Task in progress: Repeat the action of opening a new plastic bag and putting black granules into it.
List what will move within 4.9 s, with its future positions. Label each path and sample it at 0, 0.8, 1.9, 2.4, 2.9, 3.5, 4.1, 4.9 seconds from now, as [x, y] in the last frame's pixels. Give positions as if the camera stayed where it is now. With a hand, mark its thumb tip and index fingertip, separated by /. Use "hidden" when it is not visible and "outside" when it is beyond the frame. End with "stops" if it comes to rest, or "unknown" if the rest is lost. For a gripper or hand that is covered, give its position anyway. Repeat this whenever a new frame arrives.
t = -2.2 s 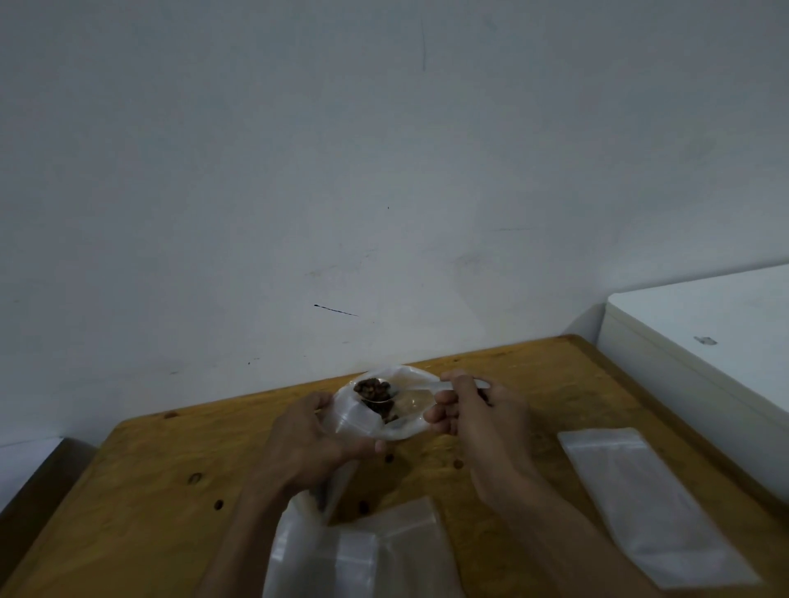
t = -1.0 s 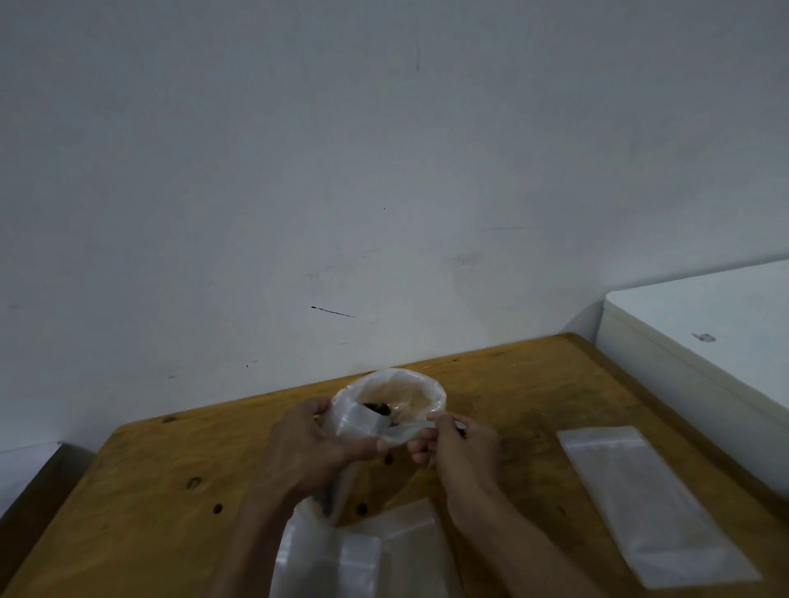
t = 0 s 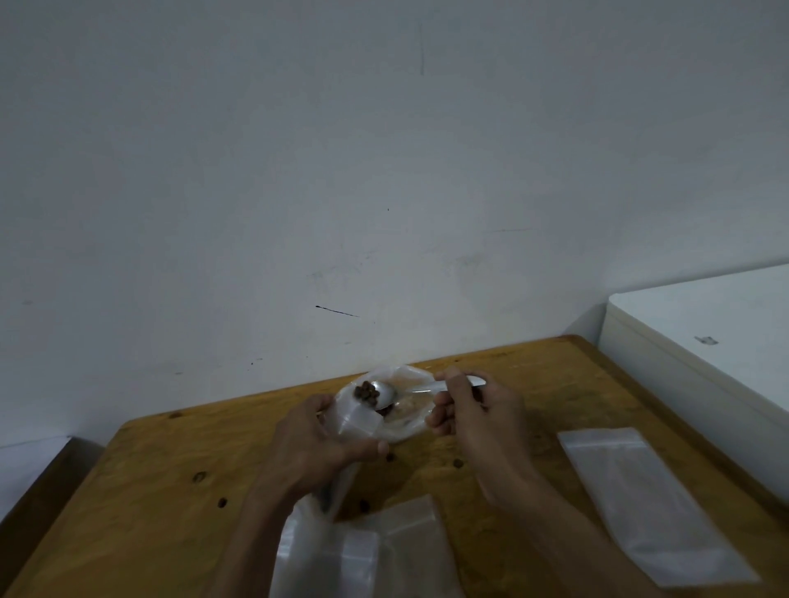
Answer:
metal spoon: [419, 390] [450, 386] [430, 406] stops
translucent zip bag: [344, 454] [285, 402] [328, 418] [345, 426] [345, 490] [373, 588] outside outside
left hand: [388, 449]/[337, 390] [325, 399]/[266, 336] [364, 412]/[305, 354] [301, 382]/[308, 375] [328, 430]/[333, 423] [317, 476]/[333, 492] [381, 512]/[392, 539] [374, 544]/[335, 484]
right hand: [452, 370]/[435, 379] [477, 378]/[462, 392] [392, 431]/[395, 364] [366, 399]/[361, 371] [352, 429]/[355, 416] [376, 466]/[373, 472] [414, 513]/[413, 488] [399, 520]/[412, 464]

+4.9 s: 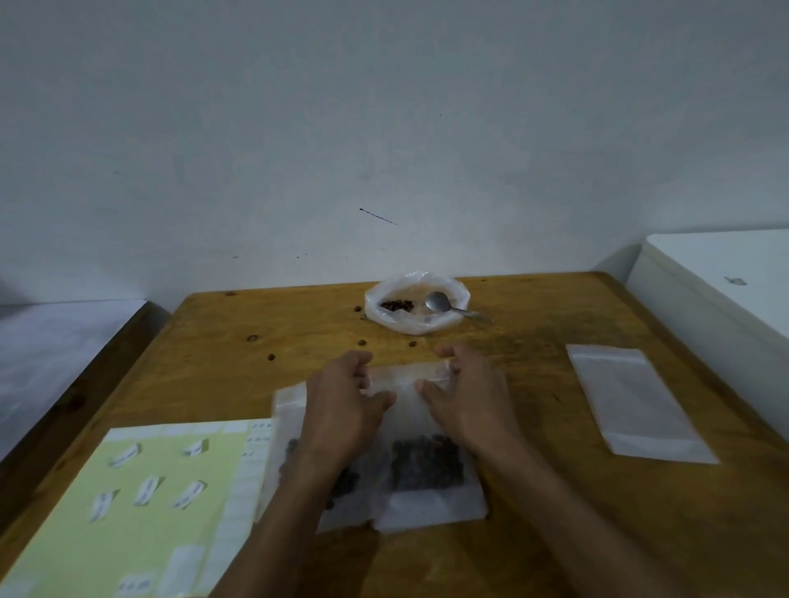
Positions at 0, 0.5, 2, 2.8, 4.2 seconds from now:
translucent zip bag: [422, 446] [423, 452] [418, 430] stops
translucent zip bag: [636, 402] [636, 402] [624, 404] [347, 289] [374, 297]
left hand: [396, 391]/[367, 347] [408, 396]/[379, 356] [588, 359]/[571, 351] [351, 214]/[332, 250] [373, 255]/[377, 279]
right hand: [418, 378]/[434, 340] [421, 383]/[442, 346] [594, 370]/[620, 347] [371, 236]/[361, 241] [384, 276]/[371, 275]

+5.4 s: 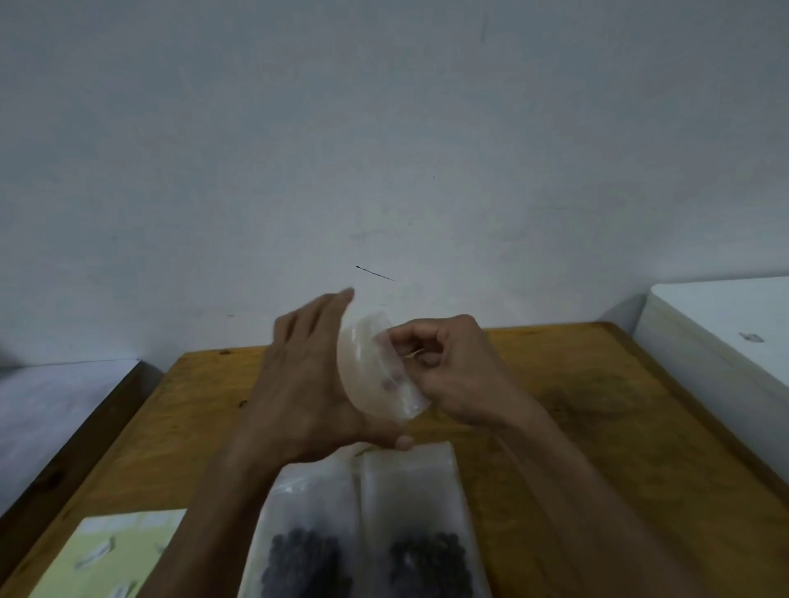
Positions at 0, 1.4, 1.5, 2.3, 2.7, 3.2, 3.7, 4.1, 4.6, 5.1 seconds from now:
metal spoon: hidden [458, 369] [459, 366] [454, 350] [456, 353] [459, 347] [452, 360] [466, 349] [445, 369] [453, 372]
translucent zip bag: [376, 376] [344, 417] [347, 416] [351, 423] [352, 425] [357, 427] [360, 428] stops
left hand: [416, 446]/[358, 296] [394, 410]/[374, 350] [399, 410]/[377, 356] [400, 414]/[376, 368] [405, 414]/[377, 375] [411, 415]/[382, 377] [413, 414]/[386, 380] stops
right hand: [390, 365]/[378, 339] [459, 379]/[480, 376] [469, 371]/[472, 380] [479, 335]/[470, 343] [463, 325]/[463, 339] [471, 322]/[468, 333] [476, 323]/[467, 340] [477, 333]/[472, 338] [463, 363]/[453, 361] [477, 367]/[468, 367]

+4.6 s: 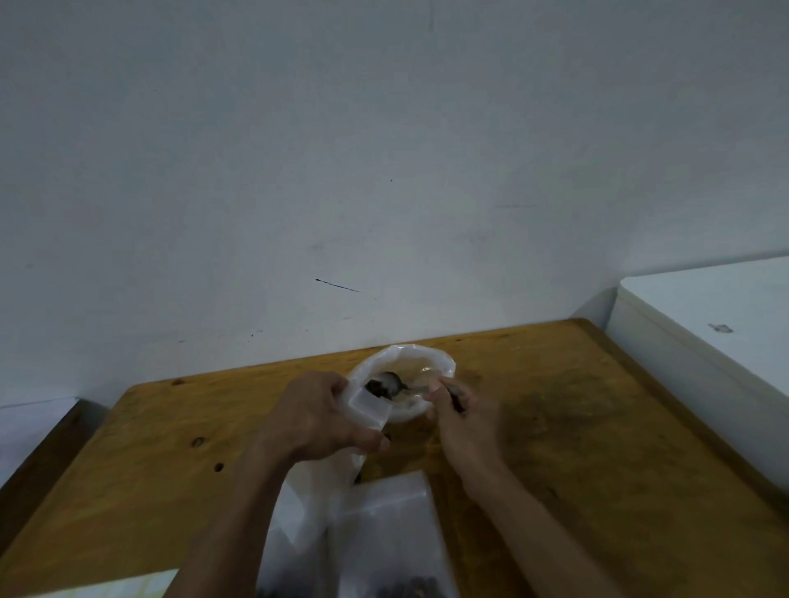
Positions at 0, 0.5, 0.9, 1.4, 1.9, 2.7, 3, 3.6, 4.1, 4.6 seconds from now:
metal spoon: [414, 388] [424, 390] [430, 375] [403, 368] [436, 384] [436, 391] [439, 386] [414, 395] [404, 403] [419, 395]
translucent zip bag: [330, 464] [331, 464] [329, 466] [332, 464] [335, 467] [341, 472] stops
left hand: [386, 441]/[358, 397] [387, 444]/[357, 398] [387, 448]/[355, 400] [381, 440]/[352, 388] [378, 450]/[342, 378] [385, 450]/[346, 383] [381, 451]/[346, 388] [384, 454]/[348, 384] [388, 458]/[354, 390] [387, 460]/[352, 391]
right hand: [434, 379]/[422, 378] [449, 382]/[439, 384] [462, 361]/[453, 369] [433, 350]/[421, 351] [444, 372]/[438, 370] [464, 376]/[455, 385] [467, 372]/[460, 378] [433, 381]/[419, 389] [424, 393]/[409, 405] [445, 388]/[435, 390]

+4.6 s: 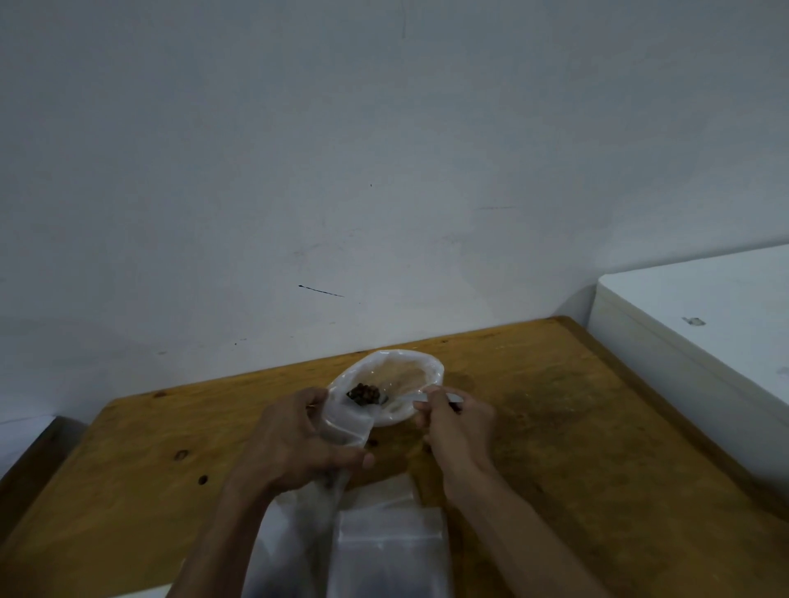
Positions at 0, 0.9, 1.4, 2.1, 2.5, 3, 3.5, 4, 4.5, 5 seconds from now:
metal spoon: [404, 397] [379, 386] [390, 394] [402, 409] [401, 408] [400, 409] [406, 400] [413, 393] [387, 393] [366, 379]
translucent zip bag: [329, 476] [323, 472] [322, 472] [325, 468] [319, 470] [318, 475] [316, 475] [317, 476] [321, 477] [319, 458]
left hand: [373, 464]/[338, 396] [358, 449]/[333, 392] [365, 462]/[330, 387] [367, 461]/[339, 386] [356, 468]/[338, 394] [353, 484]/[338, 402] [354, 477]/[334, 398] [357, 474]/[330, 394] [360, 466]/[325, 392] [367, 443]/[324, 373]
right hand: [430, 389]/[420, 392] [403, 369]/[390, 373] [405, 383]/[393, 386] [413, 405]/[405, 402] [418, 403]/[411, 400] [410, 406]/[402, 403] [427, 401]/[417, 399] [439, 388]/[434, 386] [418, 372]/[410, 375] [396, 361]/[384, 364]

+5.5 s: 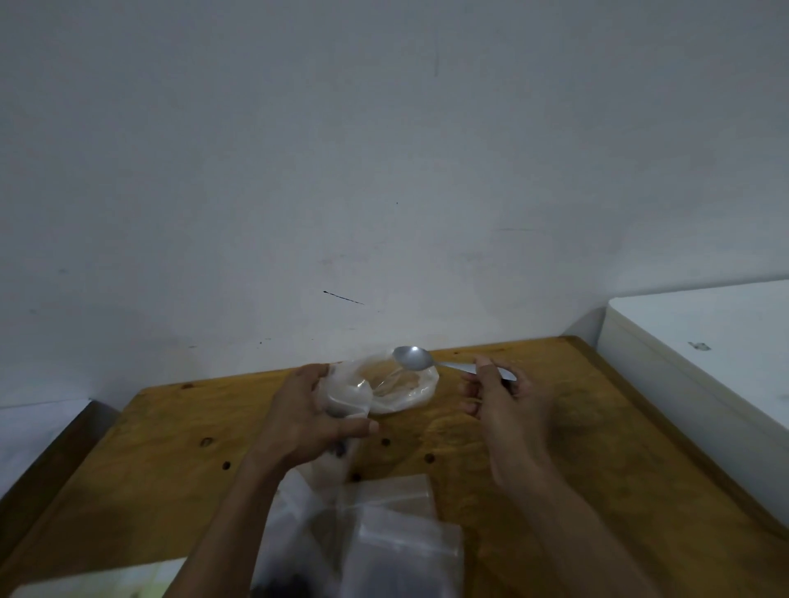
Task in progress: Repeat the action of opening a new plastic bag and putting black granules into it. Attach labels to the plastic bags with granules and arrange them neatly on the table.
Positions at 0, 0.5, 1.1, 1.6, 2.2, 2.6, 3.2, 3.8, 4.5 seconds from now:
metal spoon: [450, 365] [477, 388] [476, 421] stops
translucent zip bag: [333, 444] [304, 411] [293, 401] [287, 395] [297, 493] [275, 514] [149, 576] outside outside
left hand: [379, 429]/[336, 364] [347, 396]/[294, 332] [330, 380]/[268, 318] [226, 373]/[239, 335] [264, 426]/[278, 410] [246, 442]/[255, 442] [69, 508]/[108, 518] outside outside
right hand: [485, 355]/[479, 353] [498, 396]/[494, 398] [378, 402]/[380, 360] [330, 378]/[328, 367] [311, 427]/[316, 402] [271, 435]/[270, 430] [168, 461]/[169, 476] [71, 527]/[65, 530] outside

